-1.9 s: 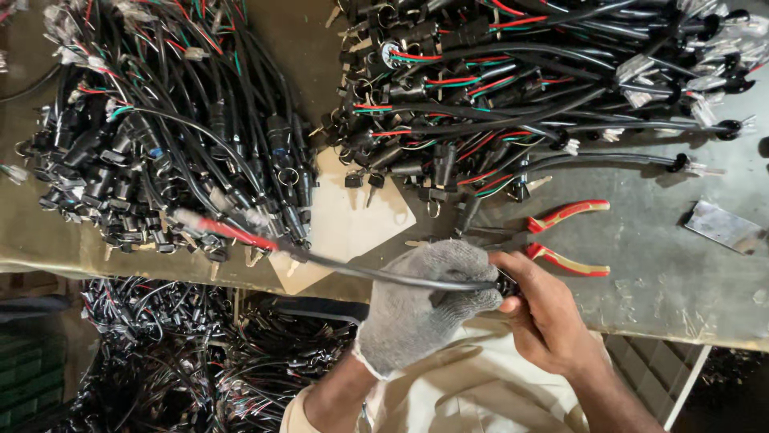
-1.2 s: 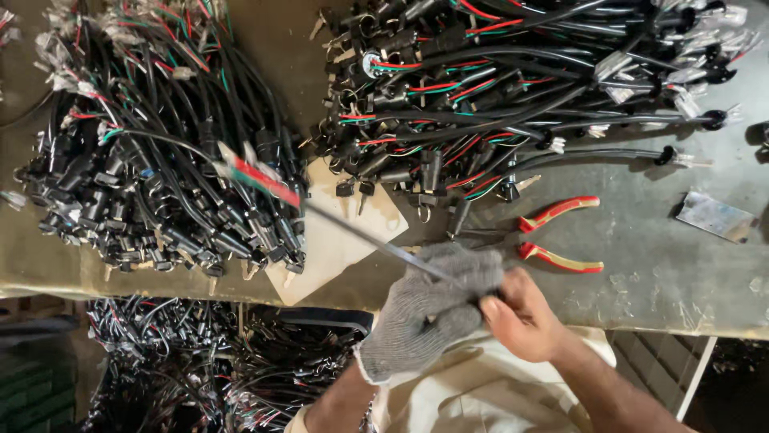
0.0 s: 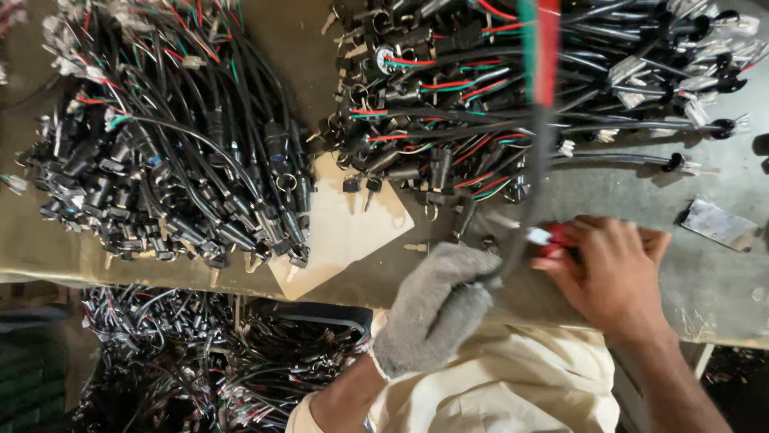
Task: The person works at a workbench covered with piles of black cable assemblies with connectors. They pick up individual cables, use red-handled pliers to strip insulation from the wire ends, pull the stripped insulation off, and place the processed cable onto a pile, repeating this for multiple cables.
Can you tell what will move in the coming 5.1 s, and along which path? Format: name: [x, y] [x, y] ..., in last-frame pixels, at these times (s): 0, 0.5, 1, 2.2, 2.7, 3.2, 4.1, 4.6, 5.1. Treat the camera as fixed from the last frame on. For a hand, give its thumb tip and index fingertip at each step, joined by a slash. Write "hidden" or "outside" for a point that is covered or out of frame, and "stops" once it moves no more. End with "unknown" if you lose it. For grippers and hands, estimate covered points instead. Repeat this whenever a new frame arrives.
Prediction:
red and yellow pliers: [550, 242] [532, 287] [514, 288] [497, 300] [507, 293] [532, 255] stops
black key switch cable: [531, 210] [578, 255] [547, 219] [577, 301] [562, 235] hidden hidden hidden hidden
black key switch cable: hidden hidden hidden hidden hidden hidden [607, 248] [440, 322] [559, 382]
left hand: [476, 290]/[485, 266] [496, 313]/[497, 257] [497, 327]/[475, 257] [499, 379]/[516, 301] [460, 317]/[474, 250] [310, 194]/[262, 158] [483, 284]/[494, 260] [342, 304]/[388, 287] [575, 367]/[559, 345]
right hand: [539, 267]/[568, 232] [505, 293]/[518, 258] [504, 304]/[502, 265] [459, 304]/[490, 288] [500, 299]/[509, 275] [468, 172]/[458, 140] [606, 277]/[556, 298] [441, 343]/[451, 323] [585, 350]/[606, 321]

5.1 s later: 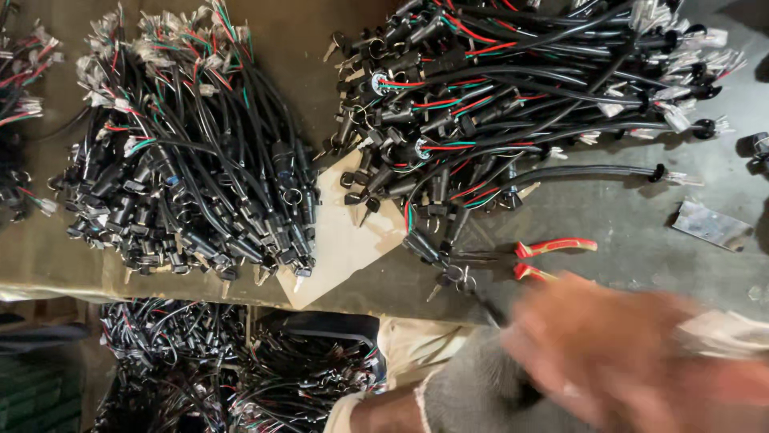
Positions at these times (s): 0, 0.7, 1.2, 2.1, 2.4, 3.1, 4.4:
black key switch cable: [553, 379] [485, 340] [413, 289] [394, 269] [391, 261] [418, 241] [467, 202]
left hand: [570, 365]/[556, 345] [504, 368]/[532, 332] [474, 300]/[459, 267] [472, 303]/[458, 271] [461, 310]/[460, 269] [475, 332]/[477, 281] [452, 289]/[462, 268]
right hand: [572, 344]/[592, 316] [756, 230]/[724, 178] [497, 306]/[491, 269] [475, 314]/[480, 276] [472, 317]/[473, 282] [471, 313]/[453, 303] [523, 290]/[553, 255]

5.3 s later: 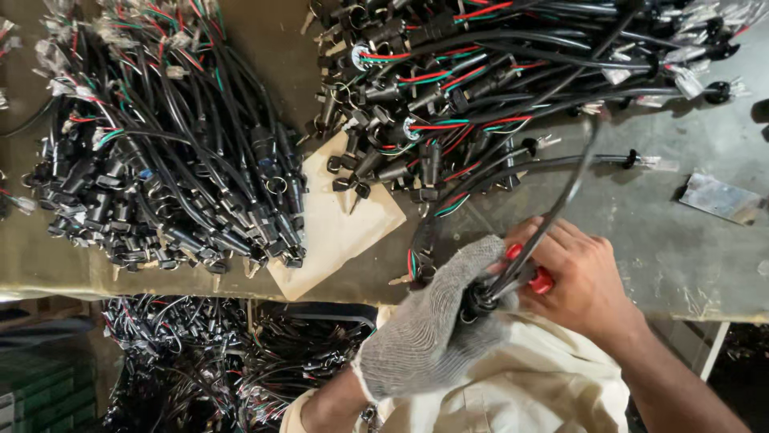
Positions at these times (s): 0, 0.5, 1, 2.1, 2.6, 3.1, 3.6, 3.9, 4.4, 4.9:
red and yellow pliers: [527, 268] [525, 287] [516, 296] [603, 218] stops
black key switch cable: [541, 235] [545, 210] [565, 192] [268, 227] [174, 145] hidden hidden hidden hidden hidden
black key switch cable: [447, 192] [447, 192] [447, 192] [447, 192] [517, 240] [510, 269] [577, 213] [472, 310] [401, 298] [571, 412]
left hand: [490, 332]/[481, 251] [480, 304]/[472, 250] [472, 294]/[478, 249] [345, 335]/[329, 252] [282, 196]/[228, 139] [484, 311]/[482, 234] [456, 267]/[464, 239] [461, 237]/[472, 220] [376, 273]/[390, 251] [584, 412]/[583, 377]
right hand: [510, 283]/[512, 254] [507, 283]/[525, 258] [489, 309]/[508, 277] [522, 255]/[592, 191] [519, 266]/[525, 222] [517, 263]/[514, 244] [591, 235]/[545, 258] [481, 354]/[458, 349] [414, 309]/[410, 296] [676, 365]/[624, 252]

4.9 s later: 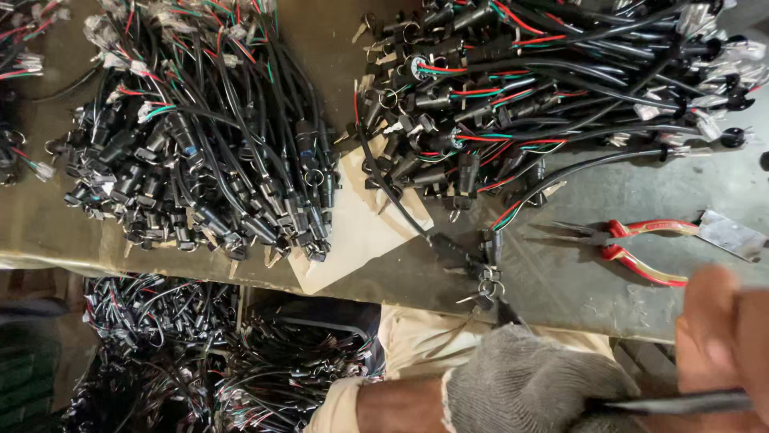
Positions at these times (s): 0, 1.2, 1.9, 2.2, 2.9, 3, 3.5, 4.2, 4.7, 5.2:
red and yellow pliers: [622, 243] [622, 243] [622, 243] [622, 243] [622, 243] [622, 243] [651, 268] [526, 276] [527, 297] [528, 309]
black key switch cable: [613, 407] [409, 260] [453, 236] [428, 284] [451, 211] [433, 204] [542, 228] [542, 244] [555, 240] [571, 235]
left hand: [610, 417]/[606, 386] [498, 295]/[487, 260] [504, 317]/[515, 272] [481, 350]/[495, 317] [471, 287]/[486, 253] [451, 278]/[463, 250] [486, 302]/[507, 287] [496, 335]/[484, 257] [481, 329]/[482, 270] [476, 321]/[492, 268]
right hand: [720, 362]/[674, 259] [503, 292]/[502, 260] [493, 308]/[476, 291] [484, 338]/[449, 289] [488, 342]/[495, 265] [522, 311]/[562, 246] [599, 289]/[584, 271] [511, 300]/[513, 263] [520, 305]/[524, 280] [511, 314]/[532, 300]

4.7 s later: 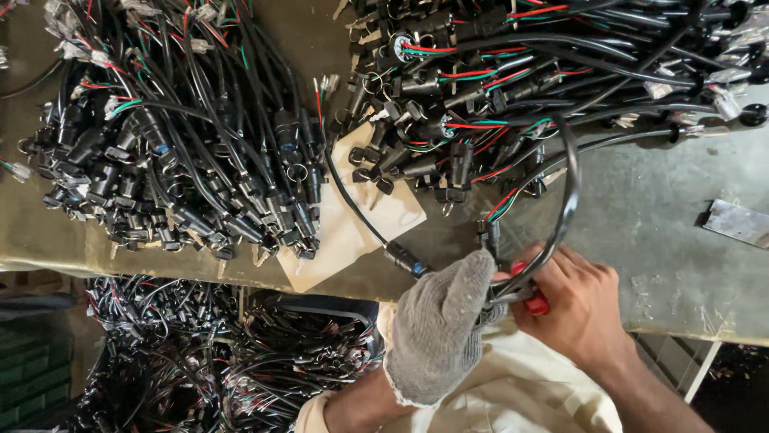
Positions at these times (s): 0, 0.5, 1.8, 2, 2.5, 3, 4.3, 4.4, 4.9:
red and yellow pliers: [526, 290] [528, 301] [578, 236] [588, 236] stops
black key switch cable: [555, 235] [574, 227] [403, 211] [423, 202] [142, 78] [197, 10] stops
black key switch cable: hidden hidden hidden hidden [561, 118] [543, 251] [462, 332] [476, 319] [622, 418]
thin key switch cable with blue mark: [367, 225] [367, 225] [336, 224] [344, 215] [105, 92] [127, 107] stops
left hand: [478, 323]/[477, 265] [474, 313]/[489, 261] [382, 263]/[361, 252] [380, 259]/[369, 246] [165, 137]/[59, 88] [475, 303]/[505, 303] [412, 302]/[437, 276] [456, 319]/[466, 285] outside/[596, 392]
right hand: [520, 294]/[524, 269] [510, 302]/[532, 288] [534, 238]/[578, 186] [544, 152]/[559, 109] [572, 116]/[557, 103] [579, 224]/[604, 201] [479, 352]/[486, 340] [461, 335]/[462, 317] [753, 404]/[677, 310]

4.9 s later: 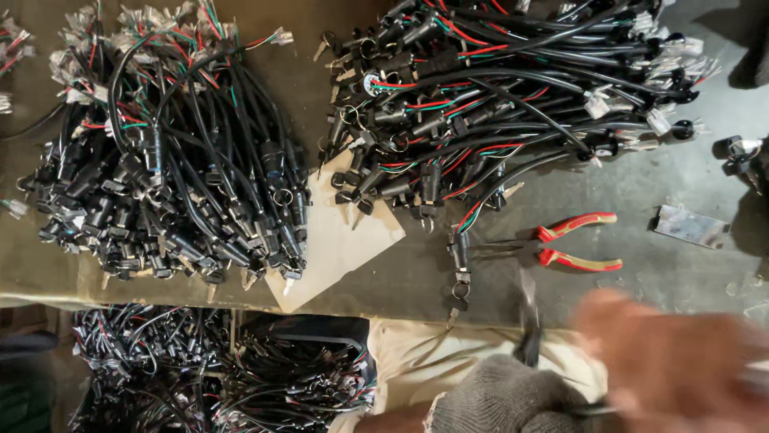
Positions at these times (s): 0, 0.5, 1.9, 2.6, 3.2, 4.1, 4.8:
red and yellow pliers: [553, 247] [553, 247] [553, 247] [553, 247] [553, 247] [553, 247] [539, 286]
black key switch cable: [583, 409] [490, 309] [399, 268] [409, 257] [472, 244] [475, 217] [542, 280]
left hand: outside/[569, 393] [460, 317]/[494, 296] [478, 304]/[451, 282] [477, 306]/[455, 277] [496, 341]/[499, 295] [489, 304]/[480, 259] [486, 326]/[495, 288]
right hand: [670, 375]/[604, 298] [585, 248]/[588, 197] [486, 309]/[487, 275] [482, 311]/[488, 278] [503, 316]/[488, 313] [489, 340]/[506, 291] [521, 308]/[518, 270]

